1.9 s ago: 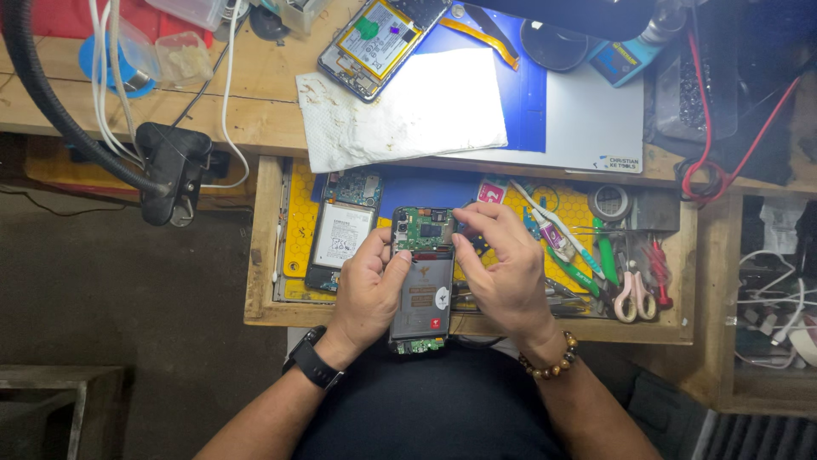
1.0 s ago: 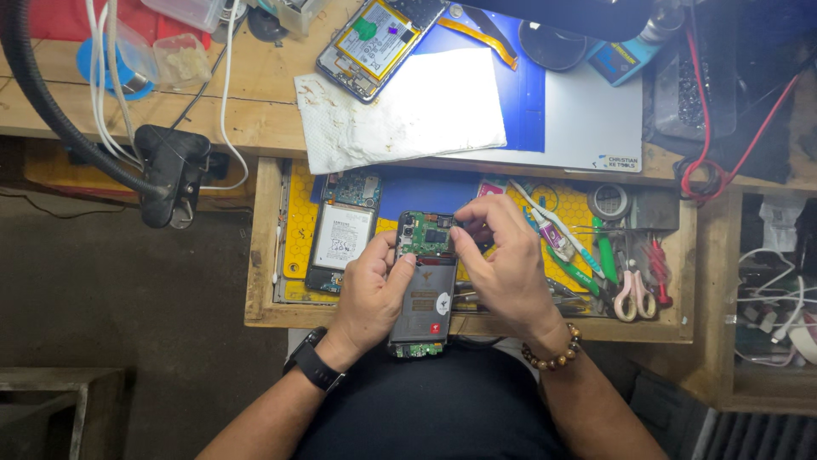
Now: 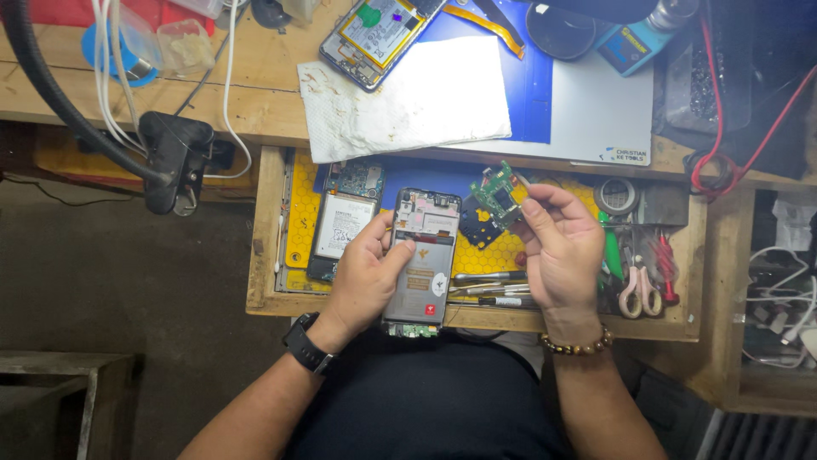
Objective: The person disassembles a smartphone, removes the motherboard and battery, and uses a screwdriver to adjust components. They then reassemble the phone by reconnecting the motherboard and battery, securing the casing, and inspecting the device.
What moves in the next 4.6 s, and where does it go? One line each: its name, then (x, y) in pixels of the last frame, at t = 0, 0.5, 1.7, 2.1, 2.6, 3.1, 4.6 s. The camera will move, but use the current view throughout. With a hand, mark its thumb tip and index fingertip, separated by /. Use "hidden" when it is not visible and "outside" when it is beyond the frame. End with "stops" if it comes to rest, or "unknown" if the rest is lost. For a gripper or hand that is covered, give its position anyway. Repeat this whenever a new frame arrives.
opened smartphone with red-stickered battery: (419, 263) (408, 233) (411, 240) (411, 240) (407, 238) (407, 238) (425, 216)
green phone motherboard: (500, 195) (505, 203) (430, 188) (429, 194) (415, 208) (413, 206) (489, 157)
left hand: (411, 241)/(421, 218) (402, 205)/(389, 177) (417, 231)/(393, 196) (417, 240)/(396, 205) (384, 228)/(386, 213) (390, 242)/(391, 226) (441, 251)/(426, 182)
right hand: (531, 204)/(535, 190) (537, 212)/(540, 200) (468, 189)/(466, 176) (465, 194)/(461, 180) (450, 210)/(447, 195) (434, 208)/(428, 179) (507, 143)/(507, 127)

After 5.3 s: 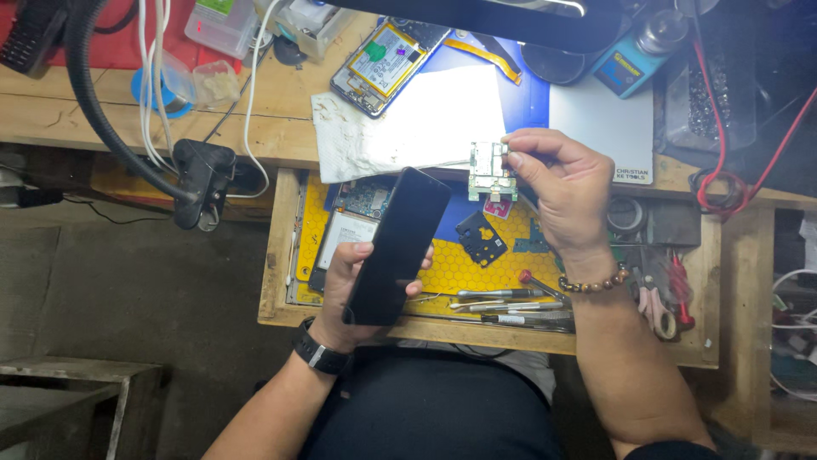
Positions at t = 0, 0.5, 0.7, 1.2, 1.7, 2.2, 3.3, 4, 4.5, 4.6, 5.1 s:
opened smartphone with red-stickered battery: (397, 247) (396, 254) (415, 257) (430, 244) (417, 242) (417, 242) (417, 242) (418, 238) (414, 245) stops
green phone motherboard: (493, 170) (488, 175) (496, 176) (494, 175) (491, 178) (487, 181) (482, 180) (438, 191) (432, 206) stops
left hand: (366, 241)/(420, 229) (386, 260)/(416, 214) (419, 299)/(411, 227) (445, 258)/(414, 191) (411, 246)/(405, 221) (393, 316)/(397, 295) (399, 311)/(399, 291) (432, 264)/(405, 216) (426, 273)/(401, 215) (426, 274)/(400, 214) (427, 277)/(410, 215)
right hand: (510, 159)/(510, 141) (508, 162)/(506, 149) (515, 161)/(515, 146) (514, 163)/(515, 148) (510, 162)/(510, 149) (506, 162)/(506, 156) (501, 163)/(501, 153) (466, 192)/(465, 184) (463, 201)/(455, 197) (461, 202)/(454, 198) (458, 202)/(460, 190)

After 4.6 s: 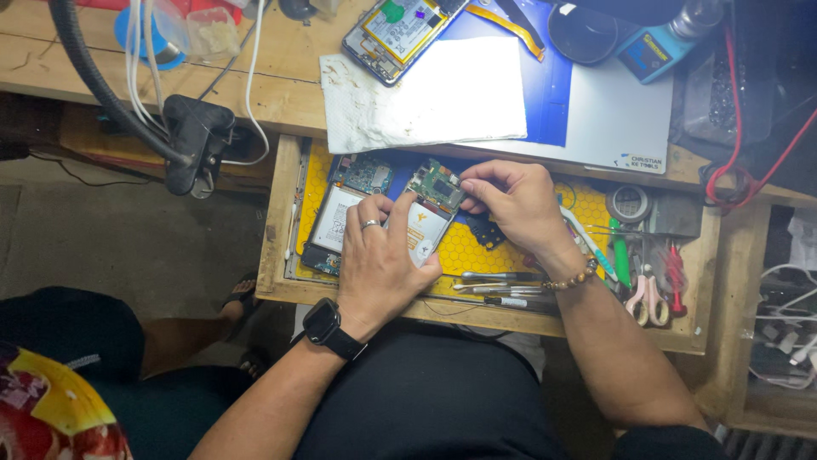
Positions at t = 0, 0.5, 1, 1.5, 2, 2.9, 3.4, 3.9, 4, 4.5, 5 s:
left hand: (430, 256)/(406, 193) (430, 259)/(416, 194) (437, 264)/(424, 197) (424, 203)/(429, 190) (431, 199)/(429, 192) (428, 196)/(421, 187) (428, 200)/(424, 191) (425, 200)/(419, 191) (422, 198)/(415, 190) stops
right hand: (468, 183)/(460, 179) (466, 183)/(468, 170) (455, 196)/(456, 186) (453, 194)/(450, 181) (453, 195)/(451, 182) (455, 185)/(448, 180) (459, 179)/(451, 183) (458, 178)/(444, 181) (452, 192)/(443, 184) (447, 198)/(440, 175) (446, 201)/(441, 175)

